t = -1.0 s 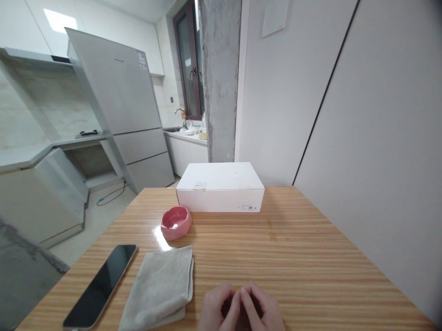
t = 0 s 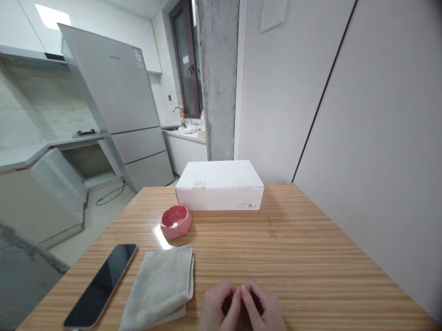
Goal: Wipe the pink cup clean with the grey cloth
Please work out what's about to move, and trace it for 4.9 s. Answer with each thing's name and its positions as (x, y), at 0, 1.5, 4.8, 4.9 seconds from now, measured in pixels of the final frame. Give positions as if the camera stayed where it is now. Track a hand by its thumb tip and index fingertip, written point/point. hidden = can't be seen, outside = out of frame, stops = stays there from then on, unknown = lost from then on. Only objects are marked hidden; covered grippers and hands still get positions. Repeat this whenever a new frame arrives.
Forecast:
grey cloth: (162, 285) (162, 285) hidden (234, 287)
left hand: (241, 290)/(238, 312) (183, 229)/(163, 203) unknown
right hand: (240, 288)/(241, 306) (242, 287)/(244, 309) (242, 279)/(220, 305) (249, 257)/(228, 277)

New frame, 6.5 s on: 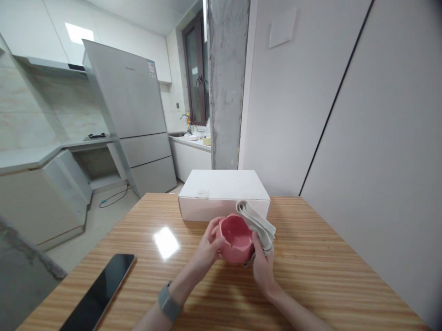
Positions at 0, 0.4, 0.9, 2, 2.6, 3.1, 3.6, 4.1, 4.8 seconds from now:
pink cup: (235, 240) (226, 266) (220, 264) (225, 266) (223, 263) (225, 256) (226, 250) (227, 249) (228, 263)
grey cloth: (257, 227) (242, 255) (233, 261) (235, 254) (236, 256) (241, 246) (242, 245) (243, 243) (239, 245)
left hand: (229, 235)/(226, 220) (222, 227)/(237, 239) (224, 231)/(231, 242) (226, 231)/(235, 242) (225, 230)/(237, 239) unknown
right hand: (252, 231)/(249, 229) (241, 284)/(230, 251) (230, 288)/(214, 261) (233, 274)/(223, 268) (232, 277)/(225, 270) (233, 264)/(226, 256) (234, 259)/(232, 263) (233, 258)/(229, 257) (232, 260)/(231, 265)

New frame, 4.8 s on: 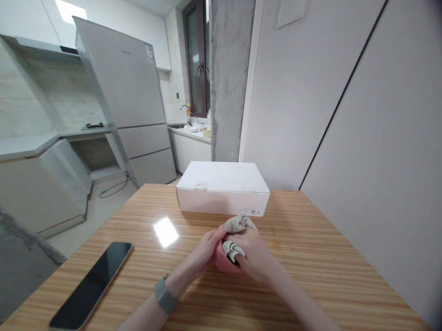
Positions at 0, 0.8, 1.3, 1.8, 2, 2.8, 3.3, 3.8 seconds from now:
pink cup: (226, 254) (225, 252) (224, 232) (225, 235) (225, 236) (219, 242) (223, 237) (224, 244)
left hand: (226, 227)/(237, 229) (221, 223)/(235, 231) (228, 228)/(233, 218) (230, 231)/(238, 218) (224, 225)/(239, 225) (219, 218)/(237, 222) (222, 225)/(234, 223) (226, 225)/(235, 220)
right hand: (229, 251)/(228, 255) (228, 251)/(230, 259) (229, 249)/(220, 237) (231, 254)/(223, 243) (230, 263)/(221, 249) (225, 265)/(218, 253) (229, 260)/(221, 243) (230, 263)/(222, 246)

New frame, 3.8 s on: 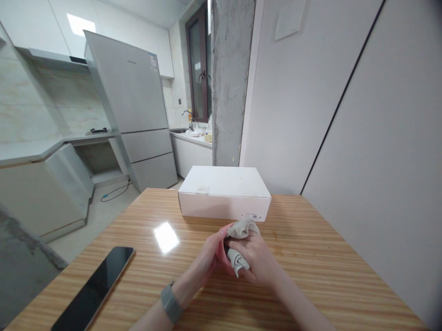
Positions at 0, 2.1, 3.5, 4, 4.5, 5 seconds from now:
pink cup: (225, 250) (225, 246) (239, 242) (241, 240) (235, 251) (235, 247)
grey cloth: (240, 243) (249, 233) (257, 232) (259, 232) (256, 235) (253, 232)
left hand: (228, 231)/(236, 225) (210, 220)/(222, 223) unknown
right hand: (232, 269)/(223, 252) (254, 223)/(234, 220) (258, 222)/(250, 219) (260, 224)/(251, 220) (259, 227)/(250, 222) (251, 229)/(242, 228)

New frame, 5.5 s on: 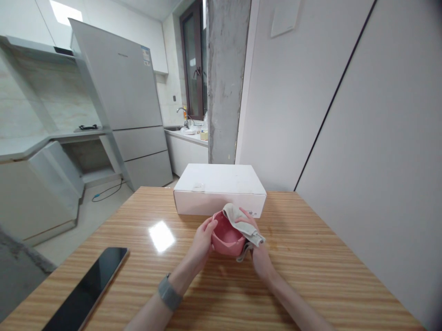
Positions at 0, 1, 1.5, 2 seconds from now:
pink cup: (228, 234) (226, 250) (232, 243) (231, 239)
left hand: (219, 220)/(223, 215) (220, 222)/(230, 227) (220, 220)/(231, 225) (219, 220)/(221, 224)

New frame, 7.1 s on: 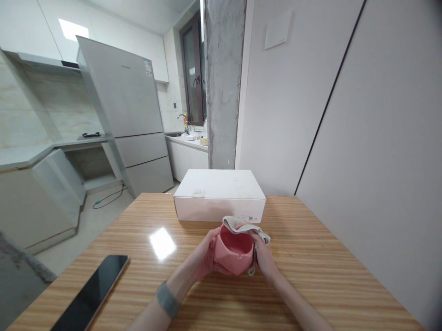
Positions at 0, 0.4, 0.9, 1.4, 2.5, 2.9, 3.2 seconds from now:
pink cup: (233, 250) (236, 238) (237, 255) (239, 244) (235, 248) (238, 242) (235, 251)
left hand: (221, 229)/(237, 239) (226, 232)/(234, 223) (222, 231)/(233, 239) (223, 230)/(235, 236) (222, 229)/(227, 239) (222, 228)/(230, 236) (222, 231)/(227, 241)

